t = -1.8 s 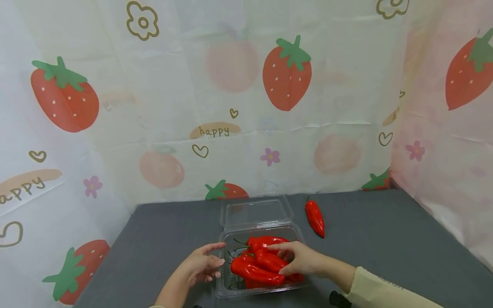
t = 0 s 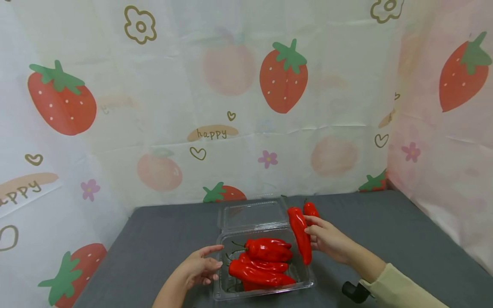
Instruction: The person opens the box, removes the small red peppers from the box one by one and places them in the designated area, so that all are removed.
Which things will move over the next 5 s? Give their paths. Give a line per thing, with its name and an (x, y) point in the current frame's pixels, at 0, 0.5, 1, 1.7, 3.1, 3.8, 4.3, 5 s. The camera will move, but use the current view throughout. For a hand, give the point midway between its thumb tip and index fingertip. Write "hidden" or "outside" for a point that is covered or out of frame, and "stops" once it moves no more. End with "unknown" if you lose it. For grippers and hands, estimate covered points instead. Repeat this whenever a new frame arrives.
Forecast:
red pepper: (300, 234) (309, 228) (317, 225) (330, 220) (337, 221) (337, 220) stops
right hand: (296, 217) (302, 216) (310, 214) (322, 210) (331, 211) stops

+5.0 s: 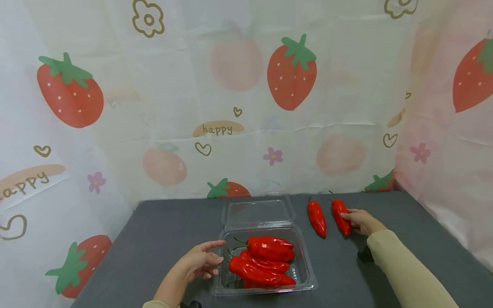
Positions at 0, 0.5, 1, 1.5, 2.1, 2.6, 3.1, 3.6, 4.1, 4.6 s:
right hand: (335, 207) (335, 208) (336, 207) (340, 211) (340, 212) (332, 211) (322, 213) (308, 218) (294, 226) (285, 234)

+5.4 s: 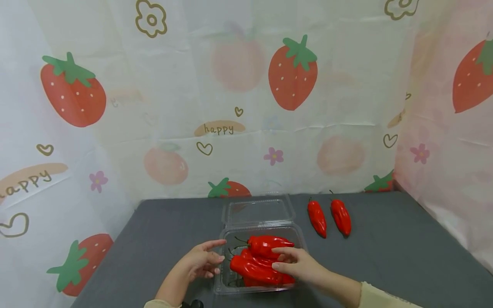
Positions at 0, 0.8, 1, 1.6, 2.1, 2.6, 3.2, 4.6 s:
red pepper: (260, 273) (259, 271) (261, 270) (266, 265) (270, 254) (270, 249) (271, 252) (310, 222)
right hand: (267, 252) (256, 263) (258, 263) (266, 256) (271, 248) (275, 244) (275, 245) (310, 216)

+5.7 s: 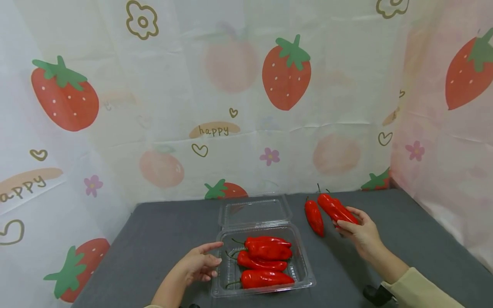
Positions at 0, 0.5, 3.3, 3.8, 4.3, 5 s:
red pepper: (337, 210) (351, 209) (364, 213) stops
right hand: (331, 209) (343, 207) (359, 218) (360, 219) (360, 219) (343, 218)

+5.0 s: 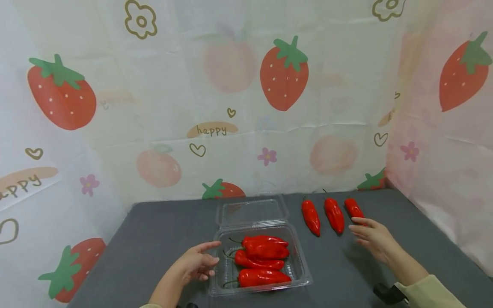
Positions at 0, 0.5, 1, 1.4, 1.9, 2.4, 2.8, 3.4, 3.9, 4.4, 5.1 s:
red pepper: (267, 251) (267, 251) (267, 251) (267, 251) (267, 251) (267, 251) (265, 250) (265, 250) (267, 257) (272, 244) (284, 239)
right hand: (339, 217) (325, 220) (311, 220) (296, 222) (282, 227) (265, 234) (262, 238) (260, 243) (260, 249) (264, 235) (276, 220)

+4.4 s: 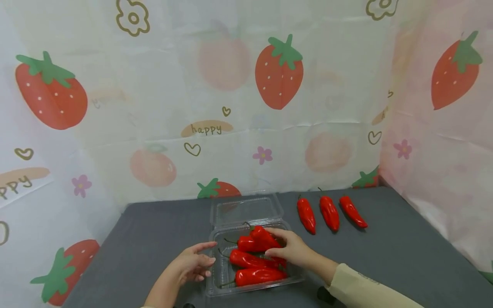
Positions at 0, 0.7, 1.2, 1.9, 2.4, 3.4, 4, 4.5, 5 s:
red pepper: (268, 243) (280, 238) (290, 232) (308, 225) (325, 219) (353, 205) (363, 204) (369, 203) (374, 203)
right hand: (259, 234) (272, 219) (282, 213) (299, 208) (314, 203) (343, 191) (352, 190) (358, 189) (361, 190)

